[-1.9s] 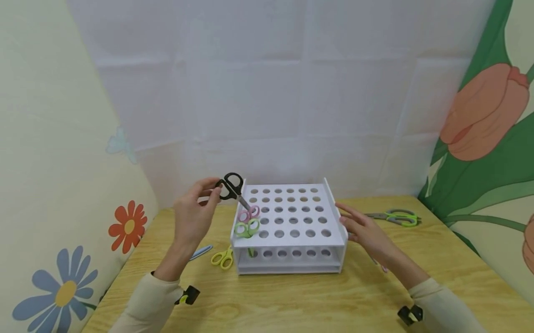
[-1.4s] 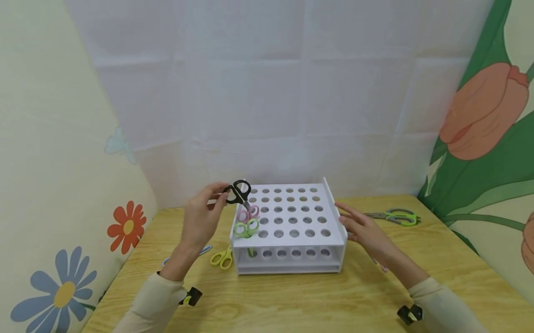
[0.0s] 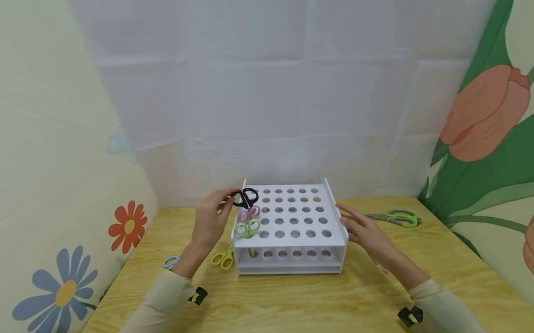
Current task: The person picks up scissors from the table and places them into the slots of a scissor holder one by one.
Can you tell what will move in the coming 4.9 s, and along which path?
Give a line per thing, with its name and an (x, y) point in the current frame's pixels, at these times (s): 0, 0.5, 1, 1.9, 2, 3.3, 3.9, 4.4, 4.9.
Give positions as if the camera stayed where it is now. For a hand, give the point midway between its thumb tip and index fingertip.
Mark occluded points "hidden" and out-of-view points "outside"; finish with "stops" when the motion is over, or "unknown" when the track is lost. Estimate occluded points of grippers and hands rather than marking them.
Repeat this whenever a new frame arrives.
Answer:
light blue scissors: (171, 263) (171, 263) (171, 263) (171, 263) (171, 263) (171, 263) (171, 263) (171, 263) (183, 268)
left hand: (226, 195) (233, 197) (234, 198) (231, 195) (230, 195) (187, 232) (174, 252) (166, 263) (166, 269)

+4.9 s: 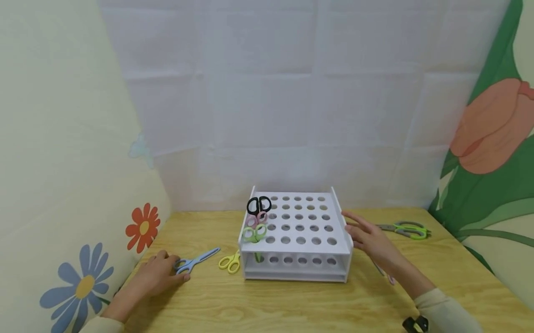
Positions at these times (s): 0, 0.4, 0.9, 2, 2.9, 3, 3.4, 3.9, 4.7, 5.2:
light blue scissors: (194, 261) (193, 261) (189, 257) (202, 246) (210, 237) (211, 234) (220, 225) (230, 225) (248, 196) (270, 200)
left hand: (176, 269) (175, 268) (170, 263) (181, 237) (192, 221) (194, 218) (203, 209) (218, 206) (233, 177) (250, 184)

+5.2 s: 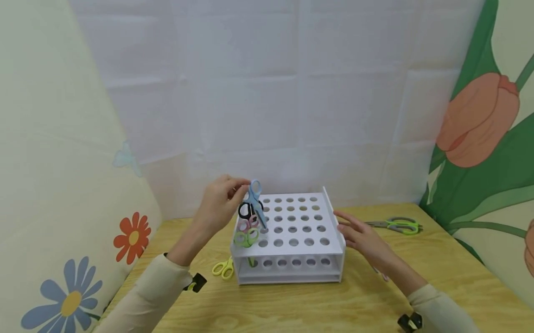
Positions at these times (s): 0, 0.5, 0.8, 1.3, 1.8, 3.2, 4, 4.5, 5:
light blue scissors: (255, 202) (268, 206) (269, 208) (274, 218) (276, 224) stops
left hand: (240, 187) (253, 194) (254, 196) (261, 209) (266, 219) (264, 225) (218, 234) (217, 246) (219, 259)

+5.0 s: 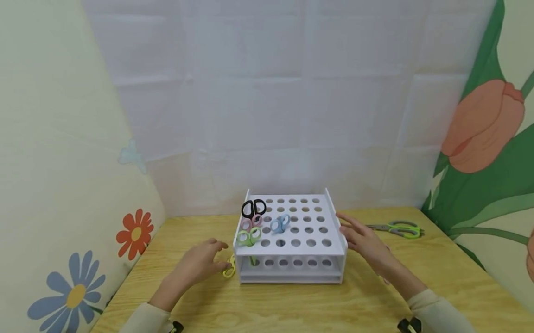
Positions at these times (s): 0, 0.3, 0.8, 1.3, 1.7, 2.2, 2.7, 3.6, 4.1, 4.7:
yellow scissors: (230, 265) (230, 265) (229, 265) (230, 262) (229, 262) (227, 258) (227, 246) (221, 242) (219, 243) (214, 245)
left hand: (220, 258) (219, 265) (215, 268) (216, 267) (213, 267) (211, 261) (210, 254) (204, 241) (200, 239) (196, 236)

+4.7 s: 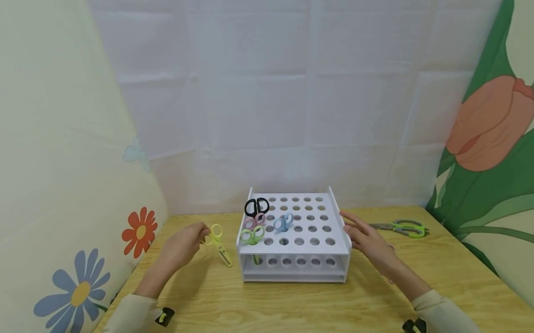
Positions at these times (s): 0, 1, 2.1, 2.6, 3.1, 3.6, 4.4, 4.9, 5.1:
yellow scissors: (218, 243) (208, 236) (211, 220) (222, 224) (225, 225) (246, 234) (267, 229) (274, 228) (278, 231)
left hand: (199, 235) (197, 225) (195, 210) (202, 215) (204, 216) (220, 226) (245, 228) (255, 225) (260, 228)

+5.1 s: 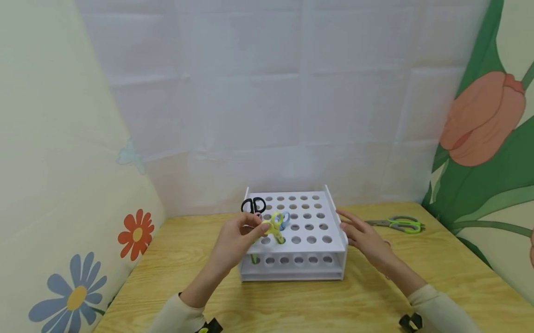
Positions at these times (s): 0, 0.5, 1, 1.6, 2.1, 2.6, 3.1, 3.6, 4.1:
left hand: (256, 227) (263, 233) (264, 235) (262, 231) (229, 208) (231, 214) stops

